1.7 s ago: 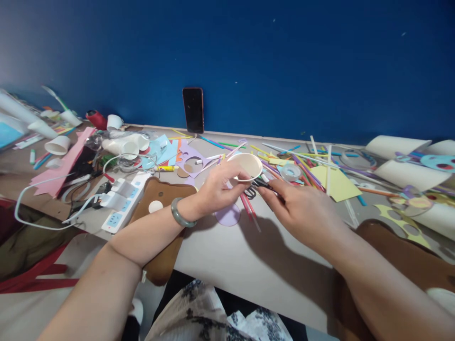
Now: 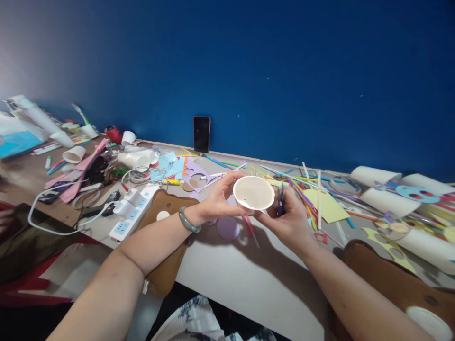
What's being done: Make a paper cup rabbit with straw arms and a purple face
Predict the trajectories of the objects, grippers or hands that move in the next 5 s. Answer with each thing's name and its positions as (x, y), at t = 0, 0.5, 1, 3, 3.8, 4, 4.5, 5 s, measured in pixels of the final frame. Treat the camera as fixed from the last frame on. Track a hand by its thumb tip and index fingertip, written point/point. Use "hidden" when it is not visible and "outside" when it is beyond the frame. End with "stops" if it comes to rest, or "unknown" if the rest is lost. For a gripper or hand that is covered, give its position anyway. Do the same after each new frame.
white paper cup: (254, 194) (256, 198) (256, 199) (254, 198) (254, 194) (241, 179) (228, 173) (229, 178)
black thread snips: (281, 200) (294, 200) (329, 245) hidden (353, 219) (321, 193) (287, 193) (283, 203)
left hand: (254, 217)/(250, 179) (256, 222)/(253, 184) (256, 220)/(254, 186) (253, 219)/(248, 183) (257, 213)/(246, 179) (249, 190)/(234, 169) (238, 177)/(227, 163) (240, 183)/(230, 161)
right hand: (251, 205)/(264, 191) (258, 211)/(286, 205) (285, 223)/(304, 237) unknown

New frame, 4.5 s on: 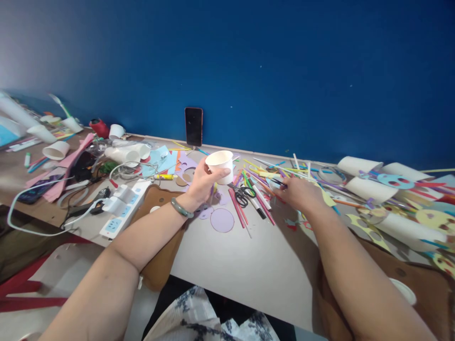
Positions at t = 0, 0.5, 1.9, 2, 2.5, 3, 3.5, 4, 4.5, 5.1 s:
white paper cup: (221, 166) (221, 170) (232, 181) (231, 180) (225, 174) (230, 182) (236, 189) (235, 174) (240, 178) (241, 181)
black thread snips: (278, 184) (275, 193) (298, 212) (295, 212) (300, 199) (308, 189) (291, 192) (284, 248) (263, 228) (261, 222)
white bendy straw: hidden hidden (336, 229) (330, 235) (296, 160) (295, 223) (330, 216) (286, 250) (269, 233) (269, 234)
left hand: (231, 169)/(220, 155) (232, 175)/(223, 154) (238, 181)/(235, 168) (237, 179)/(234, 167) (232, 173)/(229, 162) (225, 175)/(241, 170) (233, 187)/(247, 177) (243, 191)/(236, 163) (245, 196)/(240, 165) (247, 199)/(240, 165)
right hand: (276, 187)/(283, 193) (269, 193)/(276, 197) (272, 197)/(273, 190) (271, 198)/(269, 192) (272, 192)/(277, 176) (291, 199)/(267, 183) (261, 189)/(260, 179) (258, 216)/(255, 218) (253, 207)/(247, 206) (252, 205)/(246, 198)

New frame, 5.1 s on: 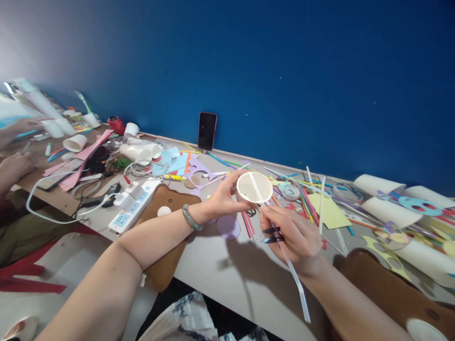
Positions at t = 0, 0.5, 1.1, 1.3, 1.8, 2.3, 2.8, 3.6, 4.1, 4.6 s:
white paper cup: (254, 189) (254, 189) (254, 193) (253, 214) (244, 240) (253, 226) (254, 224) (250, 201) stops
black thread snips: (274, 235) (276, 231) (285, 202) (317, 196) (314, 265) (298, 226) (285, 216) (274, 209) (269, 201) (263, 201)
left hand: (260, 209)/(254, 174) (260, 208)/(248, 174) (253, 207)/(251, 176) (242, 225)/(262, 197) (229, 242)/(270, 239) (246, 209)/(267, 197) (260, 222)/(260, 217) (253, 195)/(248, 195) (253, 195)/(252, 194) (253, 196)/(254, 194)
right hand: (264, 215)/(259, 208) (266, 215)/(259, 210) (293, 206)/(284, 187) (288, 198)/(283, 190) (280, 239)/(269, 243) (281, 223)/(276, 221) (268, 216)/(266, 219) (265, 211)/(270, 211) (272, 208)/(268, 202) (264, 207)/(267, 205)

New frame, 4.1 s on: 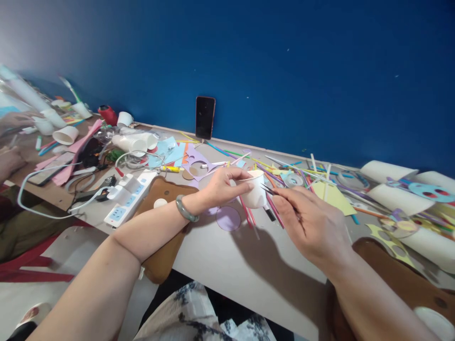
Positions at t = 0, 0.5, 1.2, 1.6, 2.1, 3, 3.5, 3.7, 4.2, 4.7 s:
white paper cup: (254, 189) (252, 190) (250, 189) (250, 188) (244, 179) (240, 177) stops
black thread snips: (272, 191) (265, 191) (264, 193) (263, 192) (258, 191) stops
left hand: (254, 185)/(253, 184) (254, 186)/(256, 184) (251, 186)/(253, 186) (249, 186)/(252, 187) (245, 185)/(246, 194) (241, 183)/(234, 194) (241, 185)/(234, 195) (240, 185)/(235, 195) (241, 184)/(237, 195) (241, 185)/(239, 194)
right hand: (275, 199)/(270, 192) (266, 198)/(269, 195) (266, 197)/(269, 197) (264, 198)/(269, 198) (260, 198)/(264, 196) (254, 193)/(254, 191) (253, 192)/(251, 191) (252, 192)/(252, 190) (253, 192)/(252, 191) (253, 190)/(251, 194)

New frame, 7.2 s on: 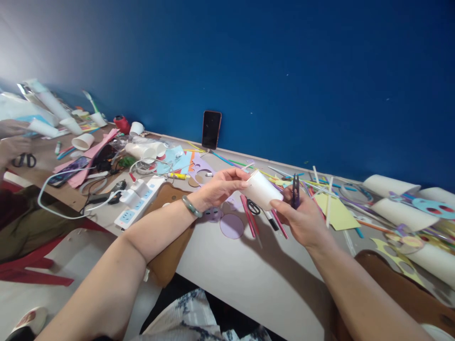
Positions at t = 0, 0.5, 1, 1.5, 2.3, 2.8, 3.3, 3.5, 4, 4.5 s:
white paper cup: (262, 190) (264, 186) (259, 185) (249, 184) (253, 185) stops
black thread snips: (296, 192) (298, 194) (290, 199) (281, 203) (272, 200) (272, 199) (271, 199) (278, 201) (274, 197) hidden
left hand: (250, 184)/(244, 180) (256, 182)/(248, 186) (264, 199)/(266, 179) (260, 196)/(256, 175) (263, 204)/(254, 172) (260, 200)/(254, 169) (258, 200)/(257, 172) (257, 201)/(256, 171) (256, 202)/(257, 170) (257, 202)/(258, 177)

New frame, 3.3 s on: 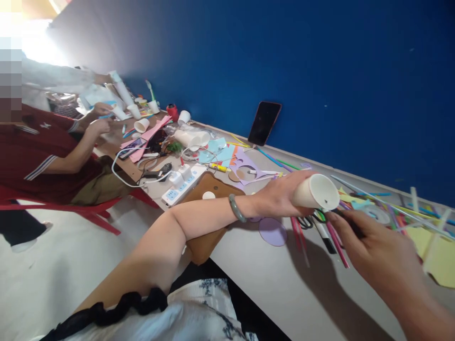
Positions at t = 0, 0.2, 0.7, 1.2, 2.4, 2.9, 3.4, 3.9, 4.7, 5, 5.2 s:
white paper cup: (316, 193) (319, 194) (316, 192) (315, 195) (327, 223) (326, 229) (324, 229) (324, 227) (329, 210) (329, 217) (328, 221)
black thread snips: (341, 216) (349, 222) (344, 215) hidden (376, 225) (362, 226) (356, 227) (360, 228) (394, 228) (377, 228) (374, 231)
left hand: (322, 214)/(327, 180) (319, 214)/(325, 179) (316, 214)/(326, 178) (319, 215)/(326, 186) (325, 251)/(339, 220) (328, 262)/(345, 222) (333, 265)/(344, 224) (335, 262)/(342, 221) (333, 237)/(337, 205) (326, 242)/(339, 213) (324, 245)/(339, 221)
right hand: (326, 211)/(331, 221) (324, 212)/(332, 220) (326, 213)/(326, 213) unknown

